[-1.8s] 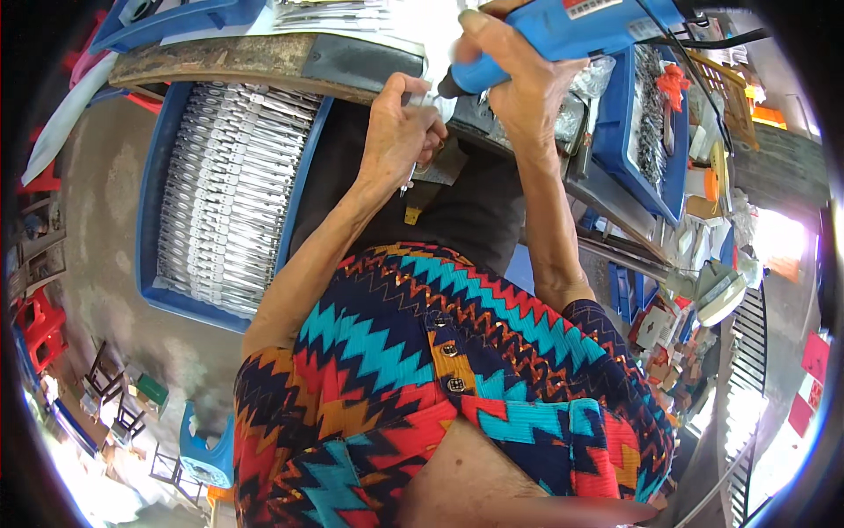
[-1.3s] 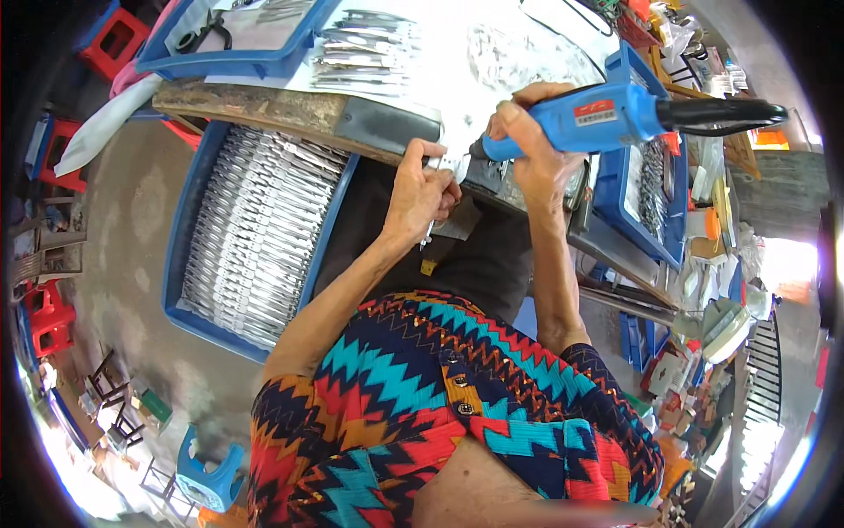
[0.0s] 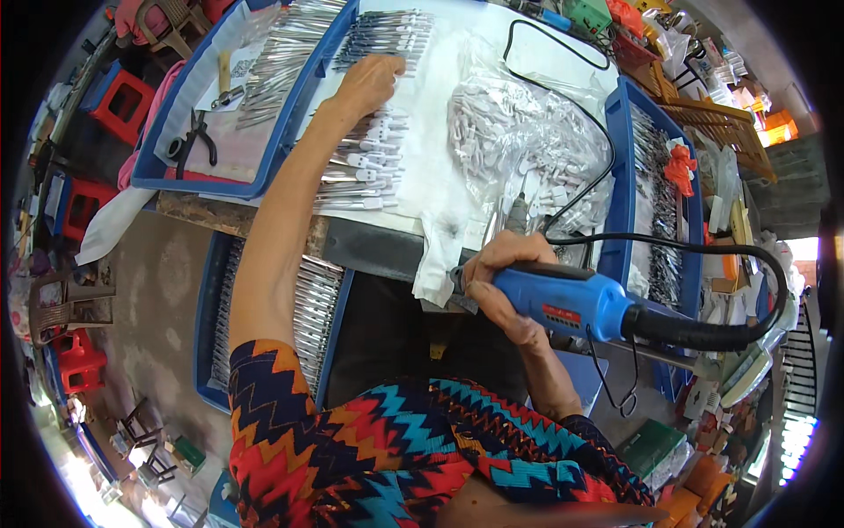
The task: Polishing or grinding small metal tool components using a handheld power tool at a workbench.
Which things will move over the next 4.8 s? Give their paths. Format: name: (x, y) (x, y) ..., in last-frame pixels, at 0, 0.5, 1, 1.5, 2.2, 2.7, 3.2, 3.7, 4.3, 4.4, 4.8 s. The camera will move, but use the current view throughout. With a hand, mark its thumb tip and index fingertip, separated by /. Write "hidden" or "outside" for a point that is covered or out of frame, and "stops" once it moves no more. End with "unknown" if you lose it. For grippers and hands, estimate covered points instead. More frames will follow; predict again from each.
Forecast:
blue handheld rotary grinder: (557, 298) (562, 299) (557, 286) (572, 270) (568, 276) (559, 269) (550, 262) (518, 247) (549, 264) (546, 262) (535, 246)
left hand: (388, 83)/(403, 75) (407, 78)/(418, 65) (401, 77)/(413, 69) (365, 46)/(357, 40) (447, 286)/(439, 261) stops
right hand: (475, 284)/(493, 258) (479, 285)/(498, 255) (477, 276)/(498, 252) (487, 254)/(503, 240) (491, 262)/(503, 245) unknown

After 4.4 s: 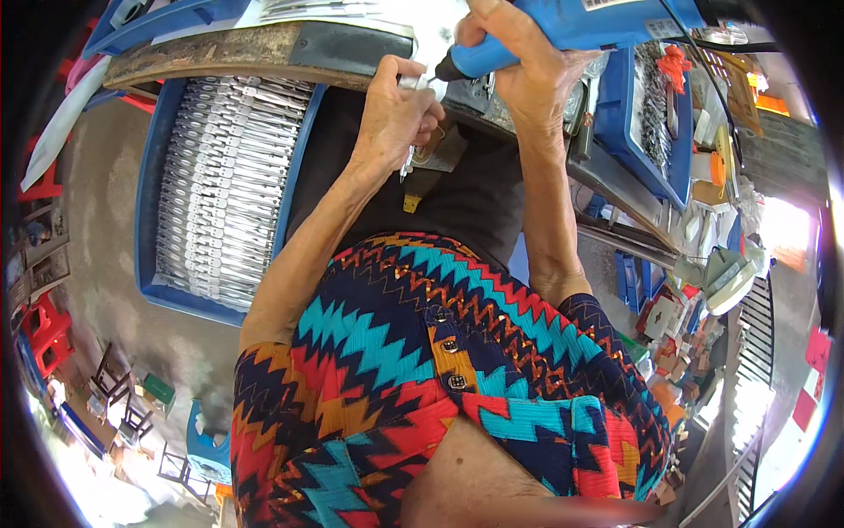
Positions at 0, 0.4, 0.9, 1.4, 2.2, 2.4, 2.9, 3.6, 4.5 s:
blue handheld rotary grinder: (580, 20) (559, 19) (571, 5) (568, 33) (581, 66) (585, 78) (594, 72) (590, 39) (603, 34)
slim silver metal tool component: (414, 128) (413, 132) (414, 128) (380, 17) outside hidden hidden hidden hidden
slim silver metal tool component: hidden hidden hidden hidden hidden hidden hidden (370, 12) (407, 127)
left hand: (436, 92)/(424, 74) (435, 96)/(421, 78) (434, 95)/(420, 75) outside outside outside outside outside (433, 95)/(419, 73)
right hand: outside (451, 5)/(467, 16) (467, 9)/outside (471, 23)/(498, 9) (477, 48)/(512, 28) (487, 58)/(514, 32) (488, 49)/(520, 28) (484, 18)/(511, 6) (510, 5)/outside

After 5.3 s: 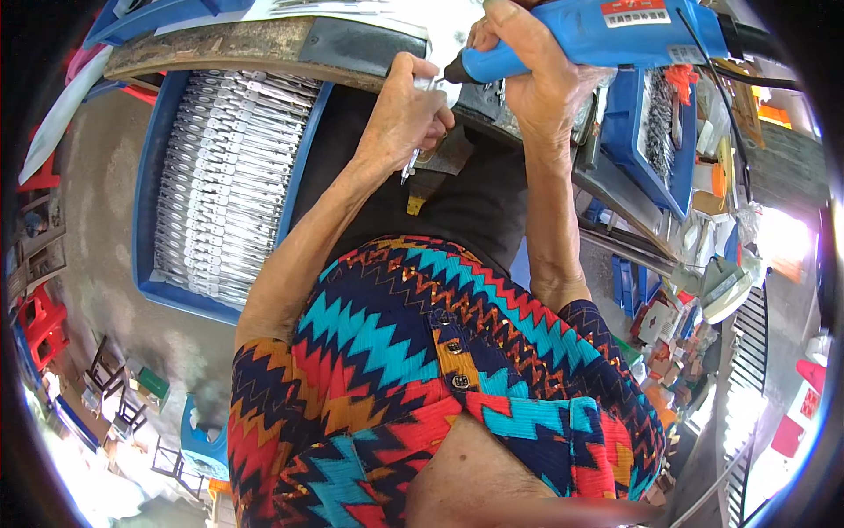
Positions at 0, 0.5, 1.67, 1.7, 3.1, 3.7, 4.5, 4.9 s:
blue handheld rotary grinder: (604, 32) (581, 15) (610, 42) (612, 41) (591, 79) (607, 95) (600, 101) (586, 75)
slim silver metal tool component: (418, 132) (421, 128) (419, 133) (420, 132) outside hidden hidden hidden
left hand: (440, 100)/(435, 78) (442, 95)/(438, 74) (445, 102)/(437, 77) (446, 103)/(438, 77) outside outside outside outside
right hand: (503, 4)/outside outside (493, 9)/(510, 12) (490, 11)/(507, 16) (492, 50)/(530, 31) (511, 63)/(540, 40) (496, 62)/(532, 41) (488, 52)/(523, 32)

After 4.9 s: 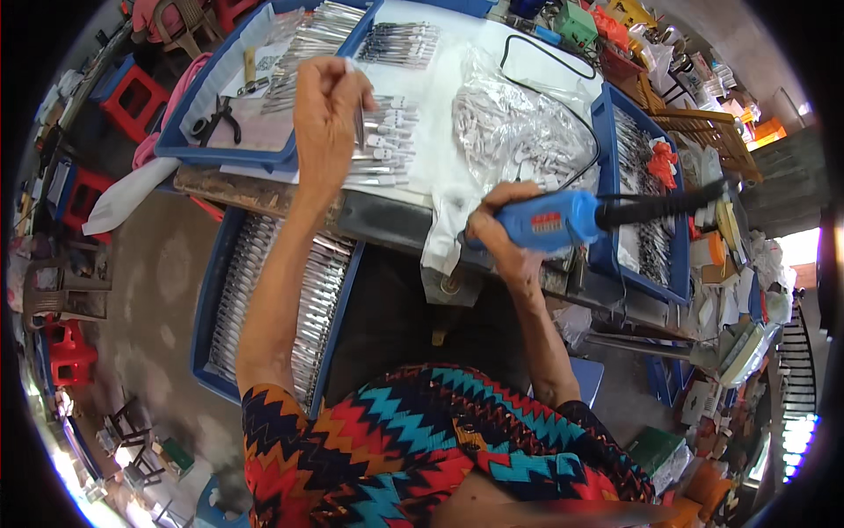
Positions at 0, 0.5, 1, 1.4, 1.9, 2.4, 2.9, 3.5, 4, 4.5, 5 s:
blue handheld rotary grinder: (542, 222) (539, 197) (555, 200) (547, 200) (536, 194) (502, 183) (532, 197) (531, 195) (505, 191) (550, 188) (536, 210)
slim silver metal tool component: (357, 108) (432, 289) (432, 280) (433, 278) (433, 279) (436, 280) (434, 279) (434, 279) (434, 281) (433, 281) (381, 124)
left hand: (356, 76)/(352, 72) (446, 265)/(449, 244) (447, 252)/(440, 232) (450, 250)/(439, 233) (448, 253)/(442, 236) (449, 247)/(441, 237) (450, 250)/(441, 234) (450, 251)/(441, 234) (446, 256)/(441, 238) (449, 253)/(440, 234) (395, 110)/(398, 101)
right hand: (467, 221)/(490, 199) (468, 200)/(484, 186) (484, 196)/(494, 186) (473, 199)/(492, 180) (464, 193)/(481, 180) (437, 185)/(453, 183) (457, 196)/(478, 180) (458, 193)/(476, 178) (448, 192)/(457, 189) (468, 196)/(484, 185) (461, 213)/(482, 196)

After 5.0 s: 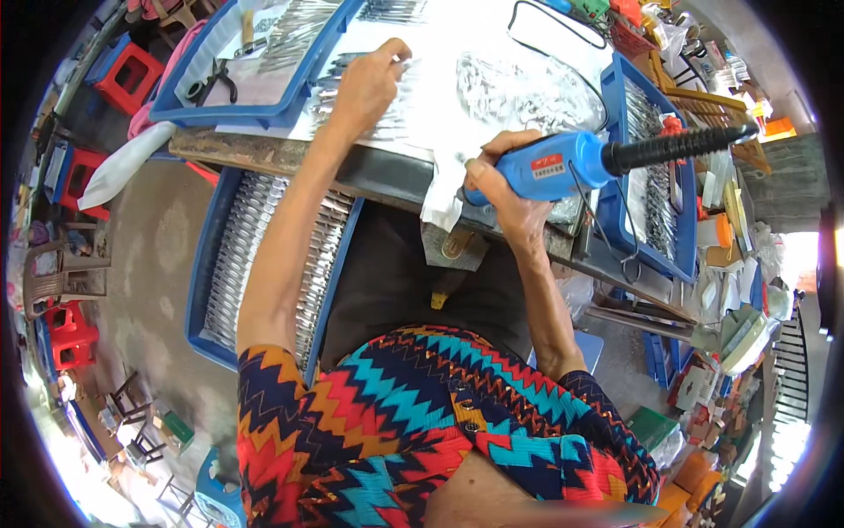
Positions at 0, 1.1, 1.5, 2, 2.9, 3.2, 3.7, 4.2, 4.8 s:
blue handheld rotary grinder: (546, 168) (562, 202) (559, 204) (562, 149) (563, 153) (558, 153) (548, 148) (517, 139) (551, 153)
slim silver metal tool component: hidden hidden hidden (396, 196) (438, 243) stops
left hand: (401, 65)/(404, 57) (425, 19)/(436, 12) outside (414, 154)/(412, 143) (458, 212)/(448, 197) stops
right hand: (467, 167)/(489, 150) (476, 189)/(495, 161) (480, 200)/(496, 165) (480, 150)/(496, 137) (485, 148)/(504, 135) (480, 150)/(498, 137) (457, 150)/(468, 153) (447, 146)/(465, 136) (472, 154)/(494, 138)

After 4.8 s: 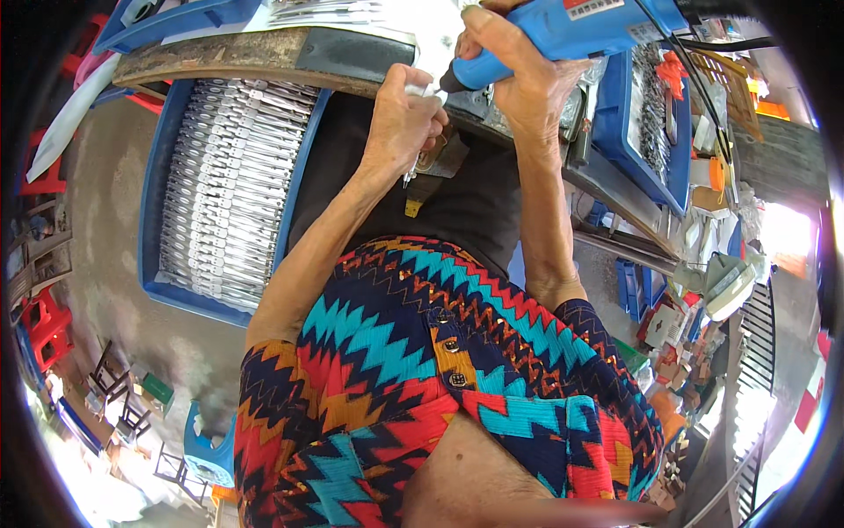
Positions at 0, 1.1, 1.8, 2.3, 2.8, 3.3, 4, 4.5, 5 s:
blue handheld rotary grinder: (574, 26) (540, 16) (568, 41) (564, 74) (570, 86) (586, 94) (579, 91) (583, 55) (585, 53)
slim silver metal tool component: (418, 135) (417, 137) (413, 132) outside hidden hidden hidden hidden hidden
left hand: (441, 100)/(428, 83) (441, 101)/(429, 86) (436, 91)/(427, 77) outside outside outside unknown
right hand: (476, 14)/(502, 5) (454, 14)/(473, 16) (478, 28)/(500, 20) (466, 55)/(500, 34) (473, 65)/(500, 40) (473, 69)/(505, 27) (481, 60)/(508, 40) (493, 33)/(508, 24) (495, 30)/(512, 25)

